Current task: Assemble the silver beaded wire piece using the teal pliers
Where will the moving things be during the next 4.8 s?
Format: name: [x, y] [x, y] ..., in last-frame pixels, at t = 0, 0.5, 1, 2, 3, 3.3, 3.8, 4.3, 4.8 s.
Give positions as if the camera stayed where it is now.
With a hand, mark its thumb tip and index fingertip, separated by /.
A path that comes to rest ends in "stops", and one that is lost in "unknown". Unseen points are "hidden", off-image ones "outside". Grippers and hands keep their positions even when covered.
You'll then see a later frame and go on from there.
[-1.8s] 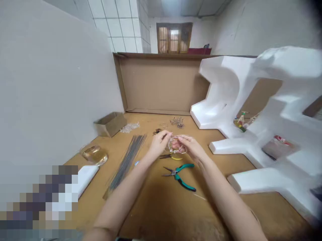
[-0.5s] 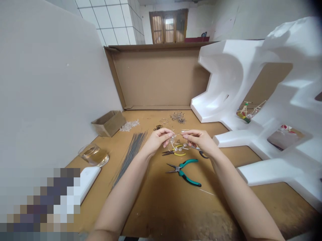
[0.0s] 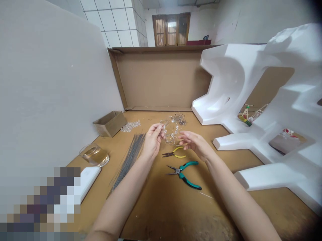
silver beaded wire piece: [172, 132] [173, 131] [175, 131] [177, 147] [177, 152] stops
left hand: [163, 127]/[162, 126] [165, 128]/[165, 128] [167, 131]/[168, 132] [180, 140]/[179, 141] [183, 141]/[178, 148] [180, 141]/[177, 146] [181, 140]/[181, 141] [184, 149]/[184, 141] [180, 140]/[178, 140]
right hand: [185, 133]/[180, 133] [179, 139]/[178, 134] [184, 135]/[181, 135] [182, 141]/[180, 142] [185, 145]/[185, 148] [183, 144]/[183, 146] [183, 140]/[185, 142] [182, 145]/[182, 147] [180, 144]/[180, 141]

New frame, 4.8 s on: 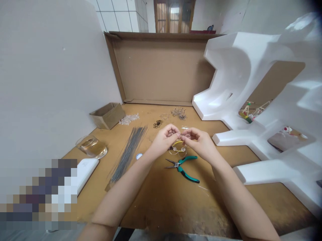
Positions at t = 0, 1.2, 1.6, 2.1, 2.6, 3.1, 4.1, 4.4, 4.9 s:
silver beaded wire piece: [178, 146] [180, 146] [180, 146] [181, 143] [181, 143] [171, 141] [161, 165] [160, 168] [158, 171]
left hand: [181, 134]/[179, 135] [180, 139]/[178, 139] [179, 136]/[179, 138] [180, 136]/[180, 138] [180, 136]/[181, 138] [166, 138]/[164, 139] [159, 155]/[160, 157] [158, 154]/[158, 156] [159, 157]/[159, 158]
right hand: [181, 138]/[181, 135] [184, 139]/[182, 138] [185, 138]/[183, 139] [184, 137]/[183, 136] [183, 136]/[184, 135] [178, 138]/[174, 136] [163, 163]/[164, 160] [184, 176]/[183, 160] [188, 177]/[181, 160]

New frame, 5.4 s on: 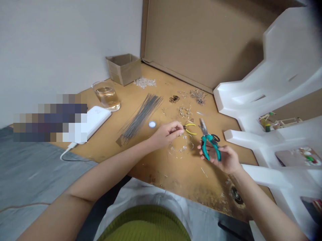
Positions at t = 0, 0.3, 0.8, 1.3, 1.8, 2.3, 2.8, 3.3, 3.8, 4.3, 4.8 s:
teal-handled pliers: [207, 139] [208, 149] [205, 147] [208, 149] [208, 149] [208, 150] [208, 153] [213, 147] [191, 146] [195, 147] [195, 147]
silver beaded wire piece: [180, 145] [177, 142] [175, 144] [177, 145] [176, 146] [177, 146] [179, 146] [178, 137] [183, 139] [188, 139] [197, 138]
left hand: [183, 132]/[181, 133] [181, 131]/[179, 132] [182, 135]/[182, 136] [183, 136]/[183, 138] [183, 136]/[183, 137] [184, 135]/[182, 137] [184, 135]/[183, 137] [182, 128]/[180, 129] [183, 128]/[179, 129] [181, 128]/[178, 129] [186, 137]/[186, 141]
right hand: [216, 147]/[200, 142] [210, 159]/[203, 152] [211, 155]/[206, 145] [218, 156]/[208, 144] [217, 157]/[206, 145] [218, 159]/[205, 147] [217, 161]/[206, 152] [217, 156]/[210, 146] [190, 151]/[194, 142] [193, 139]/[188, 135] [193, 142]/[191, 139]

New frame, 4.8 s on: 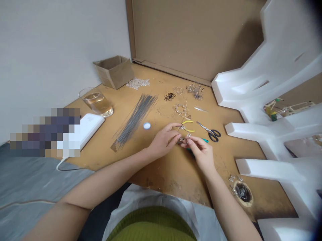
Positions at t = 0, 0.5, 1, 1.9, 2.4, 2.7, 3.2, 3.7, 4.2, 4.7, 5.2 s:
silver beaded wire piece: [183, 139] [186, 137] [184, 138] [198, 116] [195, 112] [185, 108] stops
silver beaded wire piece: [181, 110] [181, 110] [181, 110] [181, 110] [181, 110] [188, 112] [204, 117] [200, 124] [206, 127] [200, 128] [199, 138]
left hand: [180, 136]/[181, 140] [179, 132]/[179, 134] [187, 153]/[182, 120] [182, 139]/[182, 132] [183, 142]/[183, 135] [184, 142]/[184, 135] [195, 122]/[192, 114] [202, 119]/[203, 122] [207, 129]/[204, 128] [202, 123]/[202, 124] [205, 127]/[199, 126]
right hand: [188, 141]/[186, 138] [195, 139]/[192, 137] [190, 145]/[186, 140] [204, 114]/[203, 114] [202, 110]/[202, 110] unknown

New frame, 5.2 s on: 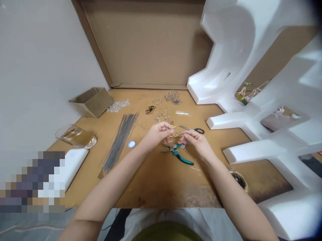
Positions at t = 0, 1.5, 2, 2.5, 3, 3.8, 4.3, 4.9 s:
teal-handled pliers: [175, 151] [175, 151] [175, 151] [175, 151] [175, 151] [175, 151] [176, 151] [192, 138]
silver beaded wire piece: [177, 141] [172, 142] [174, 144] [177, 143] [177, 141] [171, 140] [162, 139] [150, 139]
left hand: [176, 131]/[174, 131] [176, 132]/[175, 133] [178, 136]/[177, 137] [179, 134]/[178, 137] [180, 132]/[178, 133] [174, 130]/[174, 132] [170, 125]/[170, 126] [164, 122]/[164, 123]
right hand: [184, 135]/[182, 133] [182, 139]/[180, 136] [182, 140]/[181, 138] [185, 137]/[182, 138] [184, 140]/[182, 138] [185, 148]/[185, 139] [184, 162]/[177, 151] [193, 146]/[190, 142]

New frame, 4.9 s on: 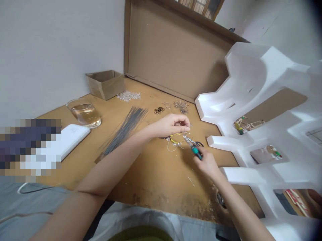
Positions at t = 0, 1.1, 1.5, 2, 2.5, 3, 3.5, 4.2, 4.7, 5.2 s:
teal-handled pliers: [195, 150] [216, 152] [210, 153] [207, 156] [207, 158] [206, 157] [207, 159] [208, 160] stops
silver beaded wire piece: [177, 141] [178, 140] [179, 145] [178, 146] [179, 147] [181, 147] [183, 148] [183, 147] [179, 144] [178, 149]
left hand: [190, 130]/[187, 130] [192, 128]/[189, 129] [194, 131]/[190, 131] [194, 133]/[190, 132] [194, 133]/[191, 133] [195, 132]/[191, 132] [196, 132]/[192, 132] [196, 132]/[193, 132] [193, 129]/[189, 130] [194, 136]/[190, 135]
right hand: [196, 158]/[193, 153] [217, 158]/[211, 146] [213, 160]/[204, 151] [208, 163]/[204, 163] [209, 165]/[203, 161] [207, 165]/[200, 160] [207, 167]/[202, 164] [208, 166]/[204, 165] [209, 166]/[204, 157] [210, 169]/[203, 158]

